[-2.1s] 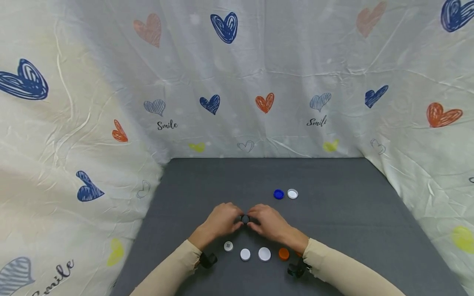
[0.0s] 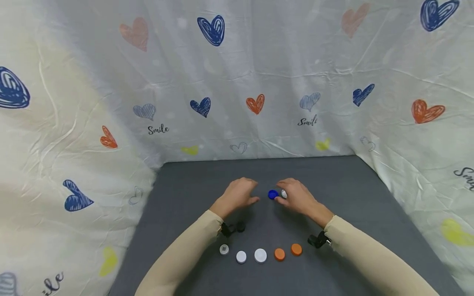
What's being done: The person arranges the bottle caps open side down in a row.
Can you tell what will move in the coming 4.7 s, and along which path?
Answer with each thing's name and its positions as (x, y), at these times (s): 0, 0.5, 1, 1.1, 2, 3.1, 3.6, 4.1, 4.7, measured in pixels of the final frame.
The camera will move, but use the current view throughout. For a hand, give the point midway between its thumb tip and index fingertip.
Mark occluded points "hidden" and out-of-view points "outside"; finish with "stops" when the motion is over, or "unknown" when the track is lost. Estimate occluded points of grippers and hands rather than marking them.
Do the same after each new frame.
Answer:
blue bottle cap: (273, 195) (273, 195) (273, 195) (273, 195) (273, 194) (264, 191) (260, 197) (258, 203) (259, 203)
left hand: (257, 193) (264, 191) (267, 193) (267, 194) (268, 196) (260, 192) (256, 198) (254, 205) (253, 205)
right hand: (274, 193) (279, 192) (276, 193) (276, 194) (273, 195) (265, 192) (262, 199) (259, 205) (258, 204)

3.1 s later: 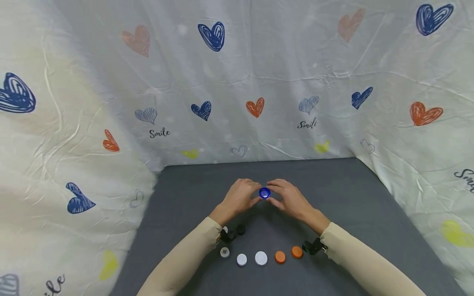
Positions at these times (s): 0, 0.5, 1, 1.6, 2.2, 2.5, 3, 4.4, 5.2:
blue bottle cap: (264, 193) (260, 199) (259, 205) (259, 205) (255, 201) (255, 205) (260, 205) (258, 229) (259, 231)
left hand: (261, 194) (256, 200) (254, 207) (253, 207) (249, 203) (250, 207) (249, 206) (252, 230) (251, 216)
right hand: (265, 195) (262, 201) (259, 207) (259, 206) (263, 204) (258, 207) (261, 207) (258, 230) (266, 216)

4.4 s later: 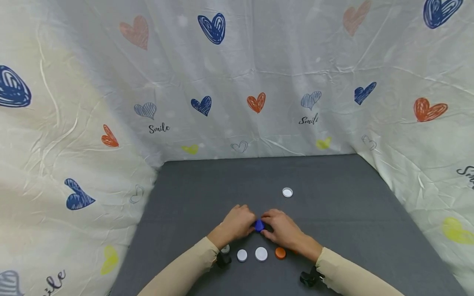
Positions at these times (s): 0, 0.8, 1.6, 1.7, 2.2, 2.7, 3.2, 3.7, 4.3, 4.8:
white bottle cap: (287, 192) (287, 192) (287, 192) (287, 192) (287, 192) (289, 192) (287, 193) (282, 190) (275, 190) (264, 196)
left hand: (253, 226) (251, 212) (276, 190) (279, 191) (282, 193) (282, 193) (281, 195) (277, 191) (269, 191) (258, 198)
right hand: (259, 227) (266, 213) (288, 192) (290, 192) (292, 192) (291, 193) (289, 194) (284, 191) (276, 191) (265, 199)

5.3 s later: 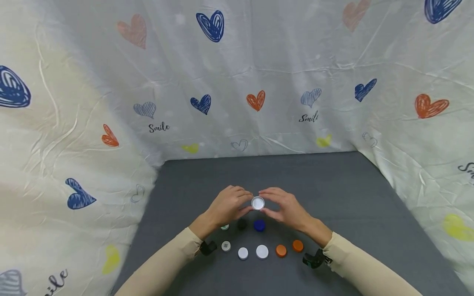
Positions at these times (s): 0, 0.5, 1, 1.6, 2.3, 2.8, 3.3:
white bottle cap: (258, 203) (259, 201) (257, 197) (259, 200) (273, 204) (281, 215) (281, 220)
left hand: (251, 204) (253, 203) (252, 200) (253, 202) (268, 206) (275, 217) (273, 221)
right hand: (259, 205) (259, 202) (262, 200) (261, 202) (274, 206) (281, 217) (281, 222)

